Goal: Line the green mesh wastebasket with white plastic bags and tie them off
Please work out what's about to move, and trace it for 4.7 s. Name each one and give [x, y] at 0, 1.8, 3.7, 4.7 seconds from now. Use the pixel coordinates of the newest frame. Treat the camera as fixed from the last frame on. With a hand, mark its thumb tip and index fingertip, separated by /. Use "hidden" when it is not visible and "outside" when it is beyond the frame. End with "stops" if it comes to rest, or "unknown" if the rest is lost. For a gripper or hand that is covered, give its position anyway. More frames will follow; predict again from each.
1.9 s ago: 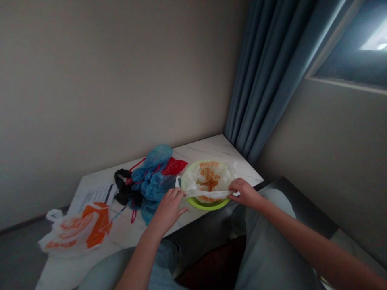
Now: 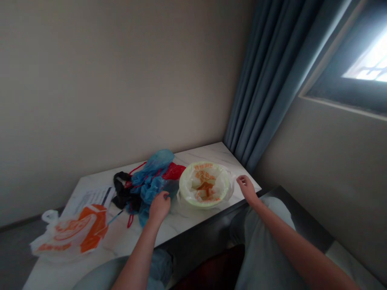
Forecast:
left hand: [168, 197]/[170, 195] [183, 188]/[177, 193] unknown
right hand: [238, 178]/[238, 180] [225, 174]/[224, 175] [233, 193]/[233, 194] [231, 184]/[235, 184]

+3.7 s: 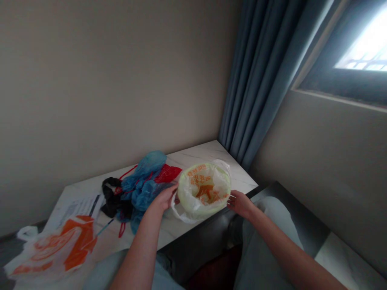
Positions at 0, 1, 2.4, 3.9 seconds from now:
right hand: [229, 193]/[229, 194] [227, 184]/[231, 184] unknown

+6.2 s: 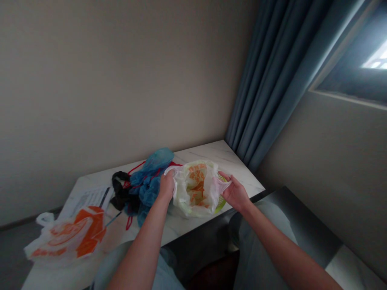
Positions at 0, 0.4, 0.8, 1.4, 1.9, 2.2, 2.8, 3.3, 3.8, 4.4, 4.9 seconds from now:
white plastic bag with orange print: [198, 188] [199, 185] [195, 183] [196, 181] [193, 179] [194, 178] [193, 174] [189, 188] [195, 177] [195, 173] [196, 172]
left hand: [173, 170]/[176, 172] [177, 177]/[179, 172] [167, 175]/[169, 180] [183, 176]/[175, 162] [176, 169]/[165, 159] [172, 168]/[160, 158] [162, 181]/[167, 177] [169, 191]/[170, 196] [149, 171]/[149, 168] [162, 167]/[146, 157] [161, 170]/[144, 161]
right hand: [229, 174]/[219, 173] [229, 179]/[227, 176] [219, 162]/[222, 169] [217, 157]/[210, 165] [218, 157]/[213, 164] [221, 156]/[215, 164] [220, 161]/[214, 160] [211, 180]/[204, 178] [232, 162]/[230, 162] [226, 158]/[226, 159] [237, 155]/[235, 153]

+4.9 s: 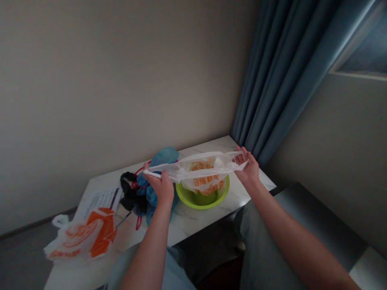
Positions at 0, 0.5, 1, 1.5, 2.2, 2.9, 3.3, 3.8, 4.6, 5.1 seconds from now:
white plastic bag with orange print: [202, 172] [200, 177] [205, 191] [204, 197] [205, 194] [203, 192] [204, 190] [202, 191] [202, 187] [198, 180]
left hand: [165, 171]/[148, 162] [156, 169]/[164, 170] [203, 181]/[206, 181] [202, 179]/[204, 177] [204, 178]/[199, 181] [196, 177]/[199, 173] [195, 176]/[199, 174] [196, 179]/[199, 177] [193, 175]/[195, 173] [171, 171]/[168, 170]
right hand: [246, 152]/[244, 150] [233, 156]/[230, 161] [205, 173]/[200, 170] [199, 179]/[198, 185] [202, 169]/[198, 173] [206, 183]/[201, 170] [208, 178]/[208, 182] [208, 176]/[201, 178] [204, 179]/[205, 183] [216, 172]/[221, 180]

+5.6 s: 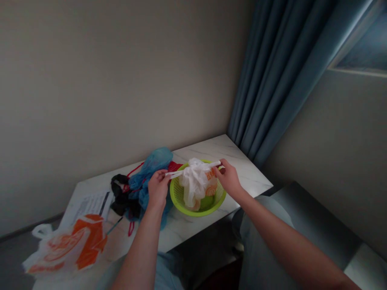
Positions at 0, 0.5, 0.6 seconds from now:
left hand: [171, 174]/[167, 172] [183, 173]/[180, 170] [189, 175]/[186, 171]
right hand: [214, 168]/[216, 168] [204, 175]/[207, 179] [203, 176]/[207, 181]

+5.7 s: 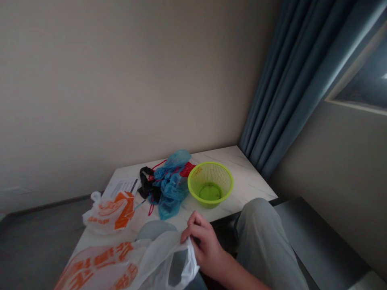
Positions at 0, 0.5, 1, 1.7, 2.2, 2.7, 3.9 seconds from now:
white plastic bag with orange print: [124, 264] [123, 235] [178, 188] [209, 184] [204, 184] [206, 189] [209, 180]
right hand: [186, 240]/[180, 247] [228, 191]/[213, 191] [258, 176]/[258, 160] [235, 183]/[241, 180] [222, 182]/[219, 182] [213, 178]/[212, 179] unknown

